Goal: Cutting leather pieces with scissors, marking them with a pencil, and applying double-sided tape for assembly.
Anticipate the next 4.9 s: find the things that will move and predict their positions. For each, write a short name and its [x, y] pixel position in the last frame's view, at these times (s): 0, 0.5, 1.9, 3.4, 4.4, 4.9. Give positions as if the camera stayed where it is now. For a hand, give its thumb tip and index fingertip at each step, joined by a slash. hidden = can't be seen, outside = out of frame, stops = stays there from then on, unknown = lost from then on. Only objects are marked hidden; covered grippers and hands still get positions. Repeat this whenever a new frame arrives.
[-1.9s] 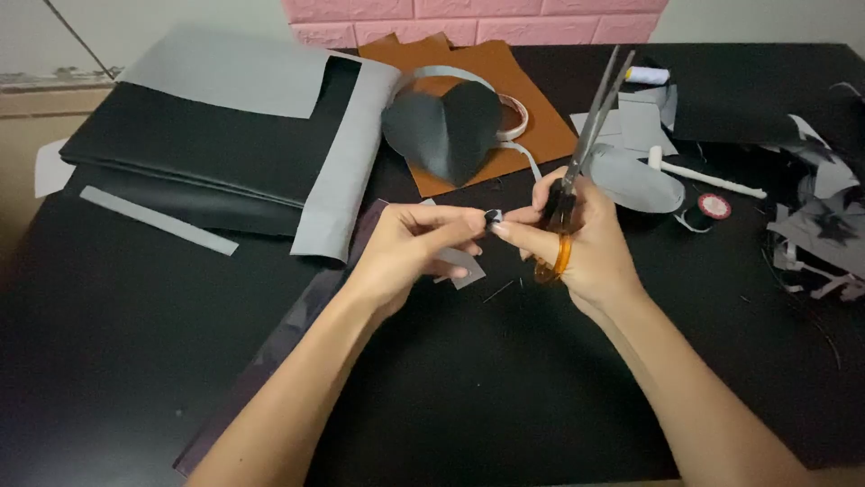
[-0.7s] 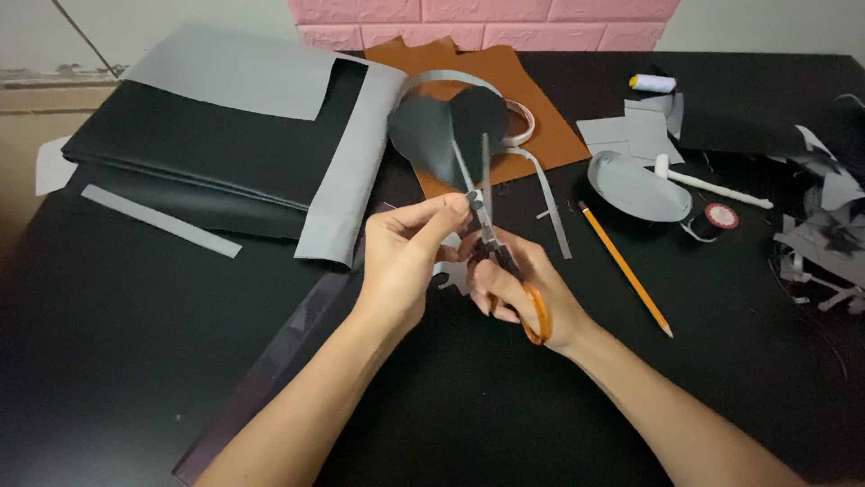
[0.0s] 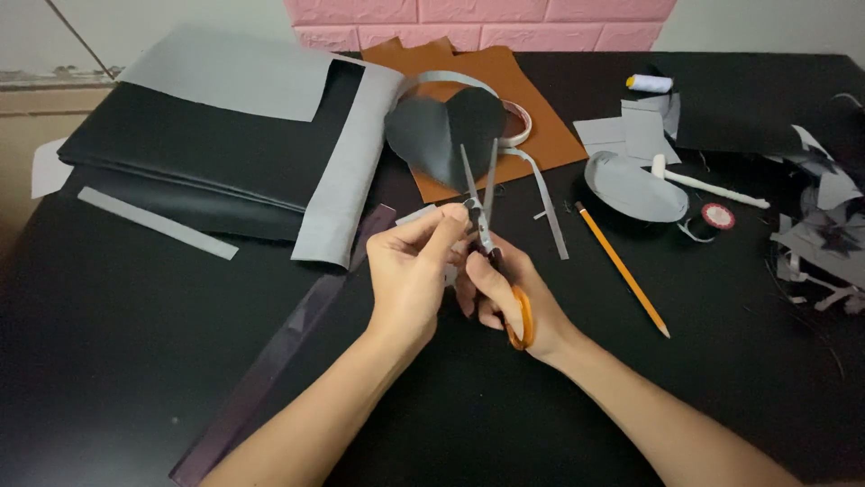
left hand: [465, 214]/[468, 205] [472, 210]/[473, 199] [463, 206]/[469, 194] [456, 196]/[456, 195] [466, 211]/[469, 202] [458, 213]/[460, 208]
right hand: [468, 254]/[454, 264] [454, 259]/[451, 264] [464, 263]/[471, 267] [463, 263]/[474, 273] [474, 273]/[479, 267] [468, 276]/[476, 269]

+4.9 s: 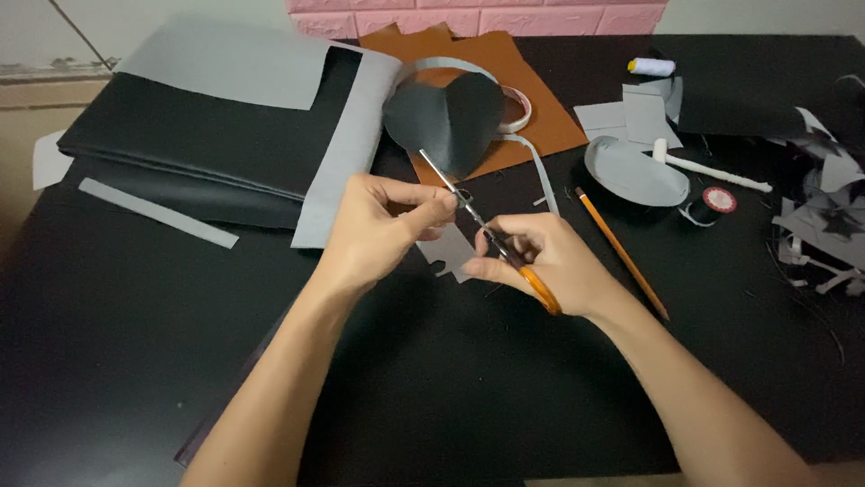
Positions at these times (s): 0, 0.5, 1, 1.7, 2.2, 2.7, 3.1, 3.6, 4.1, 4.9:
orange and black handled scissors: [482, 225] [547, 177] [571, 167] [572, 164] [570, 162] [561, 166] [560, 169] [556, 174] [543, 180] [482, 212]
tiny black leather piece: [462, 198] [458, 186] [487, 215] [495, 221] [493, 216] [491, 217] [494, 218] [495, 226] [491, 243] [424, 154]
left hand: [454, 202]/[457, 197] [451, 194]/[458, 184] [481, 222]/[483, 209] [490, 221]/[490, 206] [487, 218]/[486, 205] [487, 218]/[485, 206] [491, 220]/[486, 206] [485, 226]/[491, 203] [483, 247]/[491, 233] [421, 163]/[412, 147]
right hand: [465, 266]/[473, 258] [496, 213]/[505, 195] [502, 211]/[521, 188] [508, 220]/[532, 192] [507, 213]/[521, 185] [506, 222]/[513, 193] [504, 225]/[516, 196] [502, 235]/[521, 203] [495, 251]/[505, 216] [467, 265]/[468, 248]

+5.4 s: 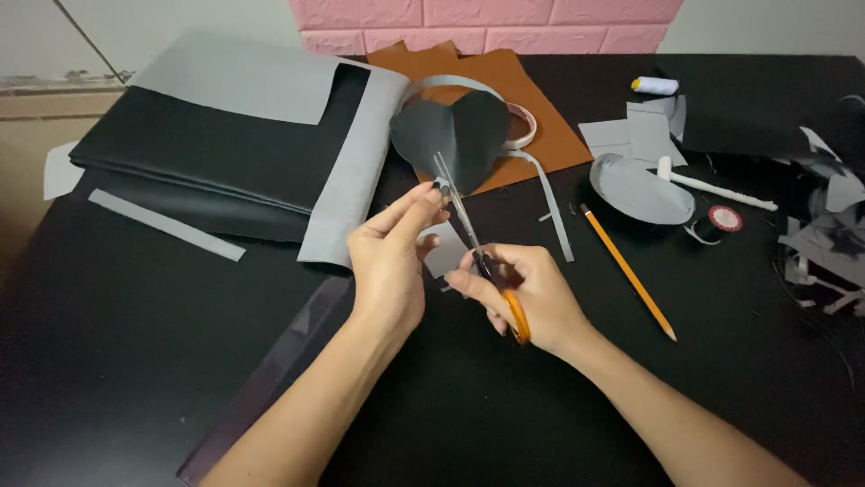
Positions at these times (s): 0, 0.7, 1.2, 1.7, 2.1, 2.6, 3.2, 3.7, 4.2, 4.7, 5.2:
orange and black handled scissors: [477, 248] [530, 245] [544, 255] [561, 201] [563, 192] [569, 191] [568, 189] [569, 186] [566, 189] [567, 191] [573, 186]
tiny black leather piece: [441, 187] [492, 228] [502, 257] [503, 247] [507, 238] [497, 235] [502, 237] [500, 238] [498, 237] [499, 235] [494, 229]
left hand: [442, 196]/[431, 181] [483, 239]/[466, 188] [488, 261]/[485, 214] [480, 227]/[491, 214] [499, 238]/[500, 229] [486, 231]/[496, 242] [491, 231]/[502, 234] [484, 234]/[498, 234] [471, 228]/[486, 222] [483, 228]/[495, 229] [484, 229]/[489, 220]
right hand: [449, 280]/[456, 279] [515, 237]/[510, 206] [510, 256]/[522, 249] [502, 259]/[523, 234] [505, 254]/[532, 228] [511, 245]/[531, 219] [512, 245]/[535, 219] [511, 242]/[536, 222] [512, 247]/[534, 223] [507, 243]/[534, 221] [513, 232]/[536, 214]

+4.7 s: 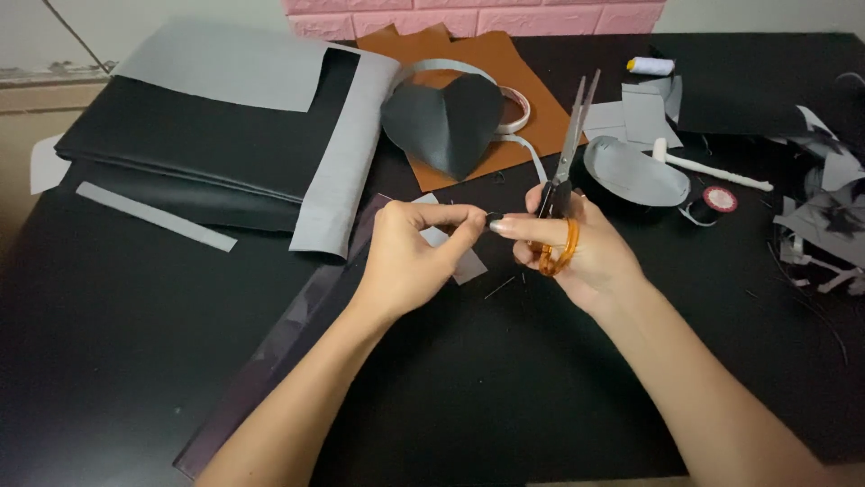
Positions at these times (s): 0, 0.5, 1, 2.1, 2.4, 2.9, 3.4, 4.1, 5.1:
orange and black handled scissors: [561, 173] [567, 168] [560, 175] [571, 174] [525, 258] [577, 185] [487, 225] [472, 234] [477, 230]
tiny black leather piece: [493, 219] [488, 213] [492, 223] [492, 220] [484, 237] [477, 205] [459, 195] [448, 184] [461, 191]
left hand: [476, 213]/[489, 213] [478, 214]/[483, 204] [489, 223]/[486, 210] [476, 205]/[489, 224] [479, 225]/[484, 239] [474, 205]/[478, 210] [451, 185]/[459, 190] [440, 188]/[447, 190] [451, 195]/[454, 196]
right hand: [501, 227]/[528, 205] [507, 216]/[531, 198] [504, 228]/[525, 207] [501, 226]/[538, 207] [485, 235]/[499, 236] [511, 209]/[527, 193] [463, 260]/[467, 263] [438, 268]/[457, 262] [447, 257]/[454, 258]

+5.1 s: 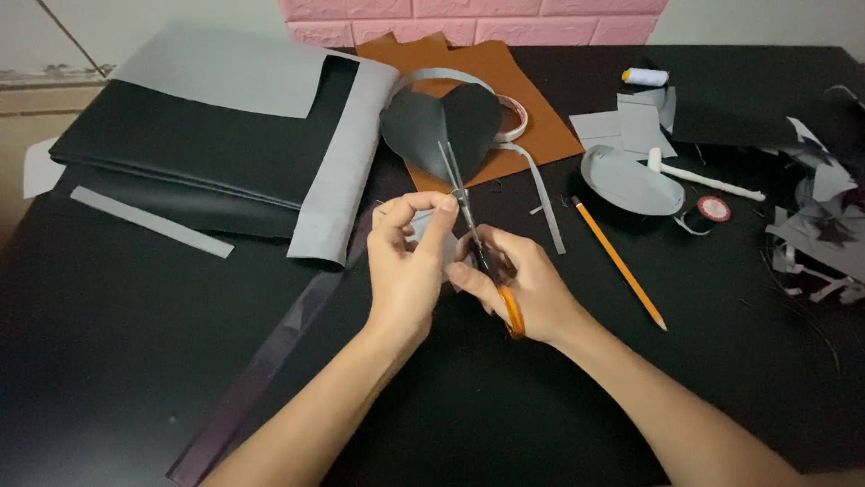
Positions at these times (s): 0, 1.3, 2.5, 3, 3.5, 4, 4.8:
orange and black handled scissors: [476, 237] [473, 238] [481, 236] [561, 184] [568, 184] [571, 181] [506, 230]
tiny black leather piece: [459, 198] [461, 203] [458, 197] [480, 214] [486, 225] [486, 222] [460, 196]
left hand: [450, 202]/[452, 203] [458, 214]/[460, 213] [453, 200]/[448, 203] [471, 216]/[465, 216] [478, 225]/[472, 229] [468, 217]/[471, 225] [449, 198]/[449, 201]
right hand: [445, 263]/[453, 264] [446, 253]/[449, 279] [450, 259]/[468, 272] [494, 213]/[514, 204] [497, 224]/[519, 207] [501, 223]/[525, 210] [496, 278]/[500, 262]

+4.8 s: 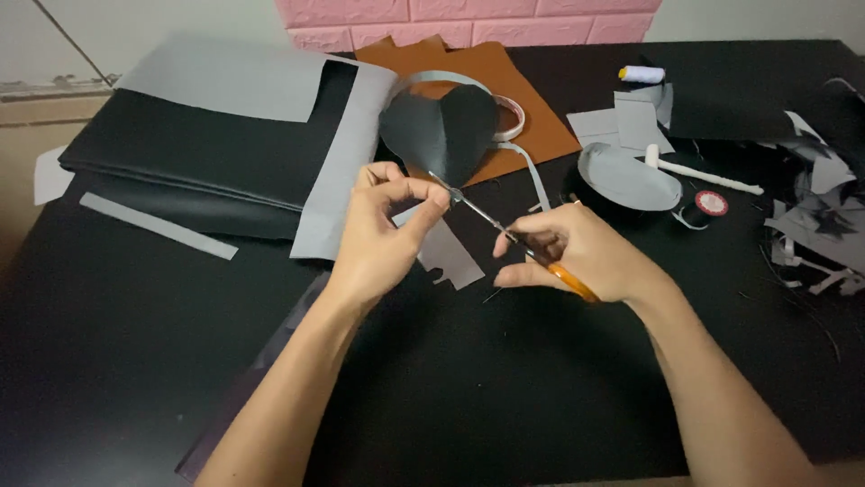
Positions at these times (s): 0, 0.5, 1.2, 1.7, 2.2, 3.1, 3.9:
orange and black handled scissors: [501, 229] [528, 190] [548, 177] [547, 176] [488, 235] [487, 240] [482, 235]
tiny black leather piece: [456, 196] [478, 240] [484, 236] [479, 225] [456, 206] [449, 209] [448, 203]
left hand: [445, 198]/[445, 200] [463, 237]/[464, 247] [473, 244]/[482, 243] [465, 227]/[471, 226] [445, 214]/[448, 206] [439, 219]/[445, 208] [437, 205]/[439, 201]
right hand: [493, 276]/[496, 260] [492, 245]/[496, 214] [496, 239]/[513, 210] [499, 216]/[504, 203] [475, 283]/[492, 277] [472, 278]/[483, 279] [463, 269]/[481, 280]

